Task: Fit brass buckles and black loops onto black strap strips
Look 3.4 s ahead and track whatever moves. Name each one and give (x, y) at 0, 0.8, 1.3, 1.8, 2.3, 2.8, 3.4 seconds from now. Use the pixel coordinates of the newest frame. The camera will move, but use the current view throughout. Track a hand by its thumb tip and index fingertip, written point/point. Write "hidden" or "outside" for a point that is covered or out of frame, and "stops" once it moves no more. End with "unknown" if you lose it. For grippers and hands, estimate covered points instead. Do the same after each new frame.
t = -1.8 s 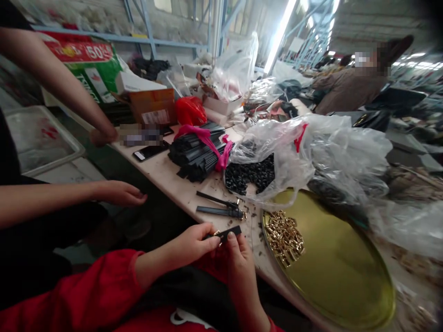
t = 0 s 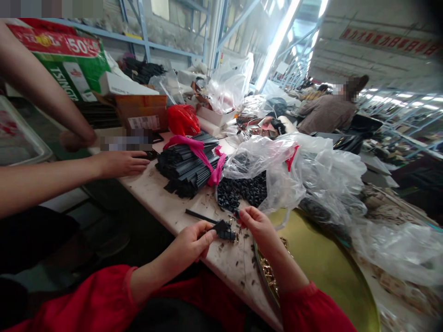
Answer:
black strap strip: (219, 229) (213, 272) (216, 273) (210, 274) (213, 301) (216, 271) (224, 227)
brass buckle: (232, 235) (214, 268) (225, 272) (235, 276) hidden hidden hidden
small black loop: (237, 213) (224, 266) (221, 271) (217, 275) hidden hidden hidden
left hand: (218, 232)/(217, 239) (215, 281)/(223, 273) (216, 270)/(209, 262) (216, 284)/(215, 280) (216, 312)/(218, 307) (221, 277)/(227, 265) (219, 221)/(224, 211)
right hand: (240, 210)/(237, 217) (226, 268)/(225, 264) (221, 269)/(216, 267) (223, 269)/(228, 272) (219, 300)/(217, 301) (227, 271)/(220, 262) (229, 233)/(227, 221)

